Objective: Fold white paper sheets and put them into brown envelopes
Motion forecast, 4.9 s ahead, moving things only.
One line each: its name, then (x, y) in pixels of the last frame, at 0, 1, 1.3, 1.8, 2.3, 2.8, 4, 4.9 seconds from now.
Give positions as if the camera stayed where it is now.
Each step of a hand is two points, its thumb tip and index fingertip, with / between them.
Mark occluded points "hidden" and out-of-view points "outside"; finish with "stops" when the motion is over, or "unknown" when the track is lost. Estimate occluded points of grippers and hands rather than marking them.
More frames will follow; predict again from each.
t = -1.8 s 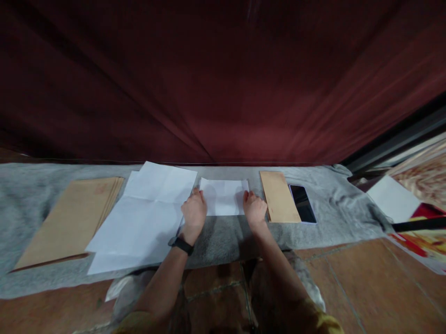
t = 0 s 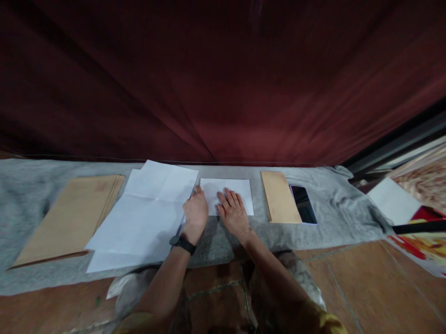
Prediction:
left hand: (200, 195)/(197, 191) (228, 204)/(219, 191) (222, 204)/(217, 192) (222, 207)/(216, 192) (219, 207)/(215, 193) (218, 205)/(215, 192) (226, 208)/(229, 195) (218, 196)/(215, 184)
right hand: (219, 207)/(219, 194) (224, 210)/(221, 194) (227, 206)/(226, 193) (241, 205)/(243, 192) (223, 200)/(222, 189) (231, 198)/(231, 187) (231, 199)/(233, 187) (224, 195)/(224, 184)

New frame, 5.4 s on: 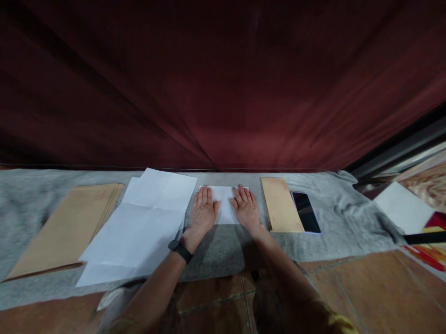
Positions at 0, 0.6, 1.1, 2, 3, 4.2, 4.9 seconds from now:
folded white paper sheet: (224, 205) (224, 205) (225, 204) (225, 204) (225, 205) (224, 204) (227, 219)
left hand: (217, 203)/(210, 189) (214, 203)/(208, 190) (217, 207)/(215, 193) (220, 208)/(219, 194) (216, 207)/(212, 193) (211, 193)/(210, 190) (214, 211)/(216, 199)
right hand: (232, 200)/(234, 189) (243, 200)/(248, 189) (222, 217)/(219, 204) (235, 208)/(236, 195) (248, 203)/(249, 200) (230, 224)/(223, 220) (222, 220)/(214, 208)

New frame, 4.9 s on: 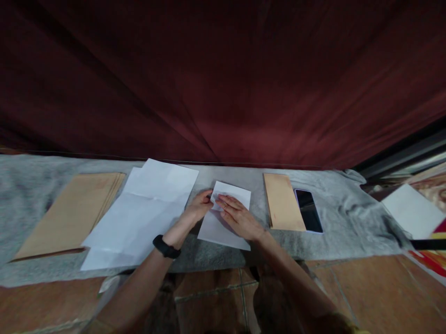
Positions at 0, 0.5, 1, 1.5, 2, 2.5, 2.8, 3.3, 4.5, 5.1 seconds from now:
folded white paper sheet: (227, 213) (227, 216) (221, 214) (219, 209) (220, 208) (219, 200) (220, 199) stops
left hand: (214, 205)/(217, 193) (212, 206)/(216, 196) (206, 205)/(207, 193) (201, 203)/(198, 190) (193, 223)/(213, 211) (206, 213)/(206, 214) (204, 205)/(200, 215) (203, 203)/(202, 204) (201, 196)/(199, 195) (201, 195)/(198, 195)
right hand: (222, 214)/(214, 202) (225, 208)/(223, 195) (239, 204)/(236, 191) (244, 225)/(223, 219) (240, 224)/(227, 220) (236, 209)/(233, 208) (237, 201)/(237, 211) (236, 198)/(236, 205) (238, 193)/(239, 198) (237, 191)/(239, 196)

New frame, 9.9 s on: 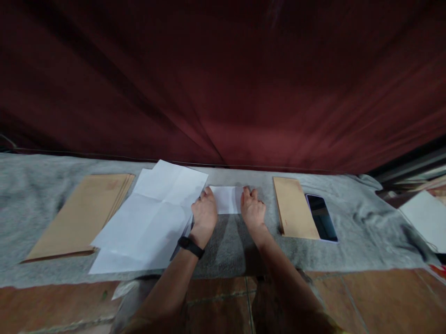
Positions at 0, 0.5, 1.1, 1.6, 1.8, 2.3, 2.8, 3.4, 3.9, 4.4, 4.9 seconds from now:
left hand: (207, 196)/(207, 195) (217, 202)/(218, 198) (229, 211)/(232, 195) (233, 209)/(231, 195) (232, 210)/(230, 195) (232, 213)/(231, 196) (228, 212)/(227, 196) (222, 211)/(218, 194) (215, 211)/(212, 196) (215, 212)/(212, 197) (236, 212)/(230, 194)
right hand: (247, 197)/(246, 191) (246, 197)/(245, 192) (246, 196)/(245, 193) (246, 196)/(245, 192) (246, 197)/(245, 192) (226, 201)/(222, 192) (224, 201)/(221, 191) (230, 203)/(231, 190) (244, 200)/(246, 187) (232, 202)/(230, 191) (233, 208)/(227, 193)

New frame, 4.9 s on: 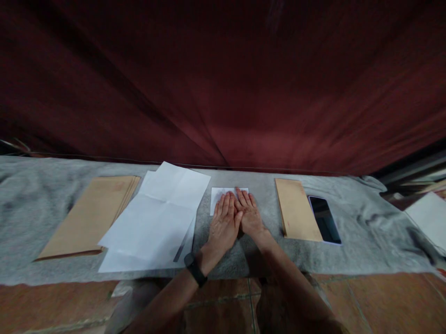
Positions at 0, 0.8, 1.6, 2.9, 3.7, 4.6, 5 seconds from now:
left hand: (238, 213)/(233, 196) (228, 216)/(219, 199) (236, 205)/(226, 190) (231, 207)/(227, 193) (224, 216)/(217, 200) (243, 233)/(237, 213) (228, 219)/(222, 206)
right hand: (236, 210)/(230, 195) (242, 202)/(245, 189) (244, 202)/(247, 189) (237, 208)/(234, 195) (243, 204)/(242, 191) (233, 204)/(231, 192) (229, 207)/(228, 193)

